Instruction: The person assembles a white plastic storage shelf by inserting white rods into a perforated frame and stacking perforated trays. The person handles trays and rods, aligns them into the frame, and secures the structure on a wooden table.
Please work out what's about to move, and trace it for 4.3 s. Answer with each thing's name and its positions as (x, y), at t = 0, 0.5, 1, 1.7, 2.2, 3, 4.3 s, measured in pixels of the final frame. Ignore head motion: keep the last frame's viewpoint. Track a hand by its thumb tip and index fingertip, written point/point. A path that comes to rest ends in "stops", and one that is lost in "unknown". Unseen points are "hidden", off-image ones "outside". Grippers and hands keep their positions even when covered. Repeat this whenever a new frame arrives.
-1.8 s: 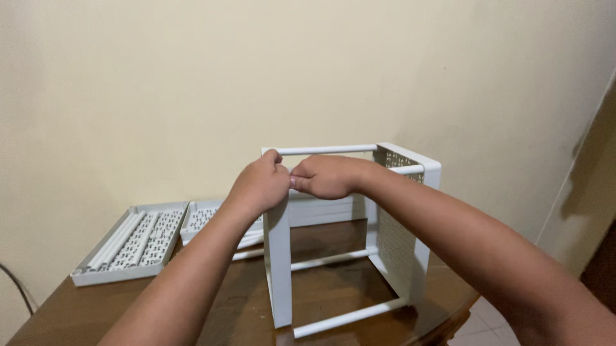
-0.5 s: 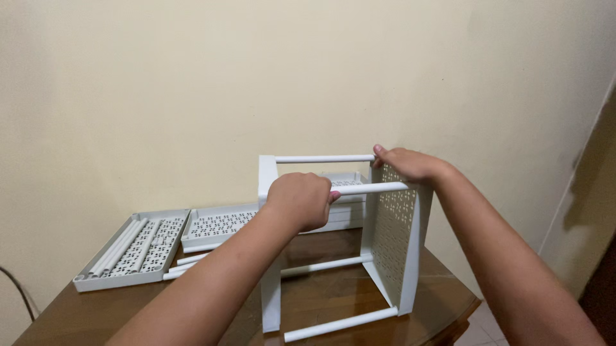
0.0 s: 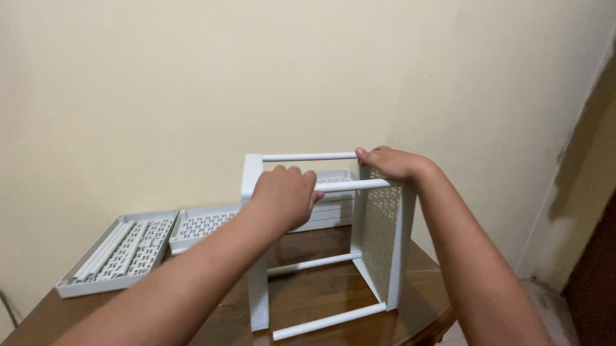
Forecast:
left hand: (320, 194)/(303, 189) (327, 183)/(308, 202) (309, 193)/(292, 195) (304, 195)/(297, 200) (314, 196)/(313, 193) (289, 203)/(317, 183) (282, 195)/(308, 184)
right hand: (358, 149)/(363, 167) (361, 150)/(366, 168) (359, 152)/(365, 165) (360, 153)/(364, 167) (360, 155)/(366, 165) (357, 160)/(367, 161) (357, 161)/(367, 163)

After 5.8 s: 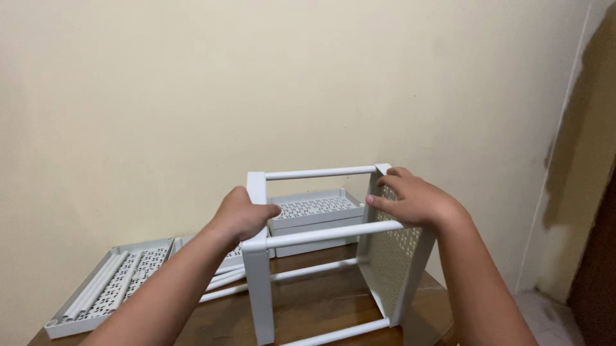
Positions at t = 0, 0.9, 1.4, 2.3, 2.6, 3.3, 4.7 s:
white perforated tray: (258, 261) (261, 246) (263, 282) (261, 300) (258, 305) (256, 302) (249, 294)
white shelf frame with four rods: (387, 250) (417, 252) (395, 281) (387, 290) (388, 290) (383, 285) (376, 277)
left hand: (276, 210)/(259, 210) (269, 250)/(256, 227) (270, 311)/(257, 283) outside/(251, 339) (249, 341)/(224, 316) (253, 296)/(267, 293) (252, 299)/(265, 295)
right hand: (366, 199)/(380, 187) (328, 247)/(352, 193) (281, 293)/(285, 249) (262, 332)/(277, 322) (258, 333)/(272, 320) (262, 328)/(277, 327) (258, 328)/(273, 327)

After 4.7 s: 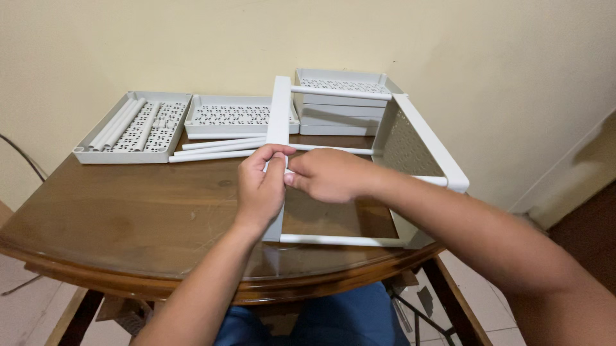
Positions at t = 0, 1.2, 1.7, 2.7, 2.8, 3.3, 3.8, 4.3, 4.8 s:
white perforated tray: (278, 149) (274, 148) (250, 150) (192, 188) (180, 197) (191, 211) (205, 204) (213, 202) (224, 204)
white plastic rod: (214, 156) (214, 156) (214, 156) (214, 156) (214, 156) (214, 156) (214, 156) (214, 156) (231, 151)
left hand: (281, 154)/(294, 154) (282, 158)/(286, 155) (244, 151)/(246, 145) (121, 260)/(145, 255) (110, 282)/(130, 273) (147, 295)/(155, 285) (153, 268)/(166, 239) (176, 199)/(175, 186) (209, 166)/(215, 162)
right hand: (284, 181)/(297, 184) (279, 174)/(304, 189) (282, 183)/(300, 183) (261, 209)/(263, 207) (281, 184)/(276, 190) (288, 172)/(284, 161) (290, 188)/(289, 193) (290, 194)/(296, 193) (268, 160)/(270, 154)

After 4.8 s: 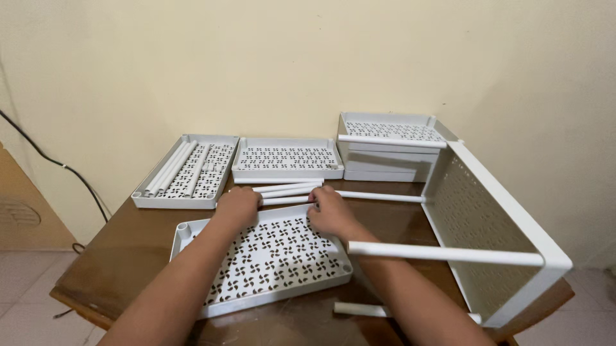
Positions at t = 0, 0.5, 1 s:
white plastic rod: (275, 201) (276, 196) (278, 187)
left hand: (251, 211)/(257, 206) (262, 213)/(263, 210) (269, 211)/(266, 207)

